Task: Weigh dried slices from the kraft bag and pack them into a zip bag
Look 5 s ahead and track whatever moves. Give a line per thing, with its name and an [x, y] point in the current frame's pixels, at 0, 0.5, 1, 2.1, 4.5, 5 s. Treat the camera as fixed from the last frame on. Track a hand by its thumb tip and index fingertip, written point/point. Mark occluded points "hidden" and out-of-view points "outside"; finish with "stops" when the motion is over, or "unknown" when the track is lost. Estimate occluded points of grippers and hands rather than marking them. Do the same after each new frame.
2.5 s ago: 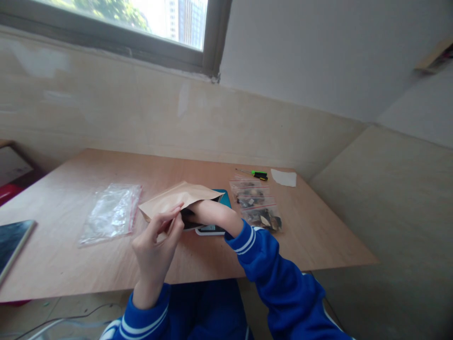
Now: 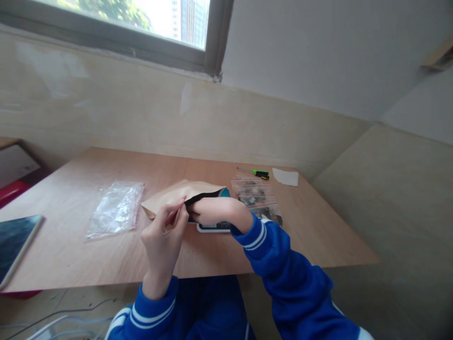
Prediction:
kraft paper bag with red label: [181, 198] [180, 200] [179, 199] [181, 196] [170, 197] [169, 195]
left hand: [183, 210]/[182, 204] [185, 213]/[185, 207] [174, 213]/[170, 206] [163, 205]/[161, 200] [170, 212]/[168, 204] [163, 209]/[161, 205]

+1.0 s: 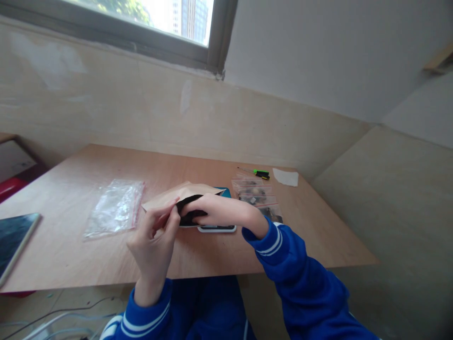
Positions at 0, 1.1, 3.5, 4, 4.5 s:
kraft paper bag with red label: [181, 198] [183, 196] [171, 196] stops
left hand: [175, 213]/[172, 206] [165, 205]/[163, 200] [171, 212]/[170, 204] [165, 209]/[163, 205] [155, 208]/[153, 206]
right hand: [192, 221]/[179, 224] [232, 182]/[227, 179] [173, 218]/[171, 218] [192, 224]/[186, 209] [223, 189]/[223, 183]

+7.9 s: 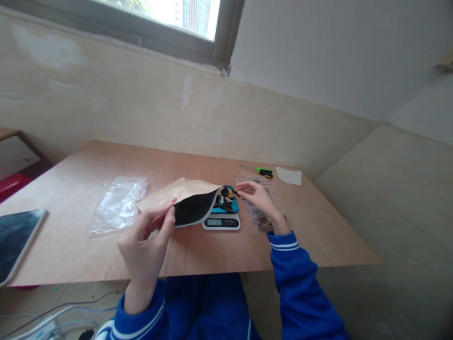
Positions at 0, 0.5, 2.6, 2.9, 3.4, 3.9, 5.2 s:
kraft paper bag with red label: [180, 197] [181, 197] [180, 197] [179, 194] [172, 179] [169, 178] [177, 167]
left hand: [172, 213]/[170, 209] [172, 212]/[169, 209] [186, 215]/[185, 209] [181, 211]/[180, 205] [150, 154]/[153, 159] [153, 186]/[144, 184] [136, 207]/[135, 208]
right hand: [237, 193]/[237, 188] [234, 198]/[234, 196] [181, 215]/[177, 215] [200, 215]/[197, 219] [221, 209]/[218, 207] [221, 209]/[217, 210] [257, 209]/[249, 206]

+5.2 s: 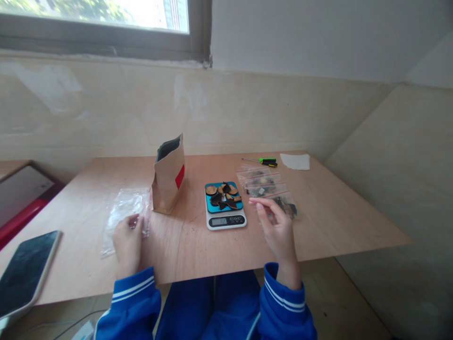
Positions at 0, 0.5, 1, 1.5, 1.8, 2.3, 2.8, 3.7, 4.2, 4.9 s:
clear zip bag: [129, 215] [163, 191] [187, 202] [189, 220] [185, 218] [183, 220] [187, 221] [184, 223] [184, 223] [180, 222]
left hand: [142, 217]/[142, 218] [175, 223]/[173, 222] [205, 225]/[205, 226] [166, 221]/[163, 230] [171, 218]/[169, 226] [171, 219]/[169, 225] [177, 217]/[176, 223] [170, 219]/[169, 224] [171, 218]/[170, 223] [166, 218]/[165, 224]
right hand: [259, 204]/[251, 202] [210, 220]/[202, 212] [207, 217]/[208, 211] [209, 220]/[213, 227] [226, 208]/[225, 197] [235, 205]/[228, 199] [236, 202]/[229, 194] [223, 205]/[220, 195] [224, 203]/[220, 200] [217, 205]/[220, 184]

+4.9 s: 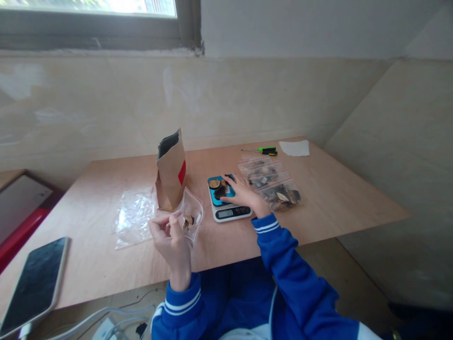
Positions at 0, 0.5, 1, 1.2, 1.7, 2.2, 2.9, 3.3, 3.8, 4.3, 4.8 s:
clear zip bag: [189, 217] [189, 217] [191, 218] [192, 217] [191, 218] [190, 218] [186, 218] [185, 219] [189, 220] [192, 222] [205, 237]
bunch of dried slices: [222, 187] [222, 187] [220, 187] [218, 186] [188, 221] [187, 222] [183, 224] [183, 224] [186, 224] [189, 225] [210, 241]
round dried slice: [214, 183] [214, 183] [211, 186] [211, 187] [204, 196] [204, 196] [203, 197] [189, 210] hidden hidden hidden
left hand: [173, 215]/[173, 220] [174, 215]/[174, 219] [174, 214]/[174, 219] [176, 214]/[177, 219] [175, 214]/[175, 218] [172, 214]/[171, 219] [167, 215]/[167, 220] [166, 215]/[164, 221] [169, 214]/[168, 220] [172, 213]/[169, 221] [189, 218]/[195, 221]
right hand: [221, 198]/[222, 177] [221, 193]/[217, 186] [225, 190]/[218, 184] [216, 188]/[209, 181] [217, 190]/[210, 179] [207, 187]/[200, 178] [204, 195]/[203, 194] [198, 188]/[192, 185] [234, 185]/[229, 180] [214, 190]/[204, 186] [222, 209]/[223, 210]

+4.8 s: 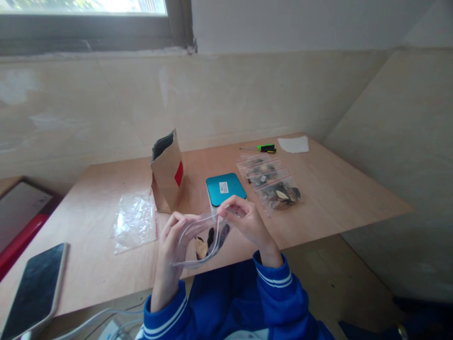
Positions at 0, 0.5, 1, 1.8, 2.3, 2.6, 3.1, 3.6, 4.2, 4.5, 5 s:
clear zip bag: [203, 240] [214, 217] [211, 218] [207, 227] [207, 228] [207, 228] [205, 227] [208, 226] [205, 227] stops
bunch of dried slices: [208, 244] [213, 228] [208, 223] [209, 228] [209, 229] [211, 230] [208, 229] [211, 228] [209, 229] stops
left hand: [186, 221]/[192, 223] [189, 215]/[191, 215] [179, 215]/[180, 216] [195, 221]/[198, 218] [202, 223]/[203, 219] [205, 223]/[206, 219] [200, 221]/[203, 217] [205, 221]/[205, 218] [198, 221]/[197, 219] [202, 220]/[201, 220] [195, 221]/[194, 224]
right hand: [219, 211]/[221, 211] [248, 190]/[239, 199] [248, 194]/[242, 205] [210, 218]/[211, 220] [209, 217]/[210, 218] [212, 213]/[211, 220] [207, 215]/[207, 218] [216, 211]/[212, 220] [214, 210]/[210, 219] stops

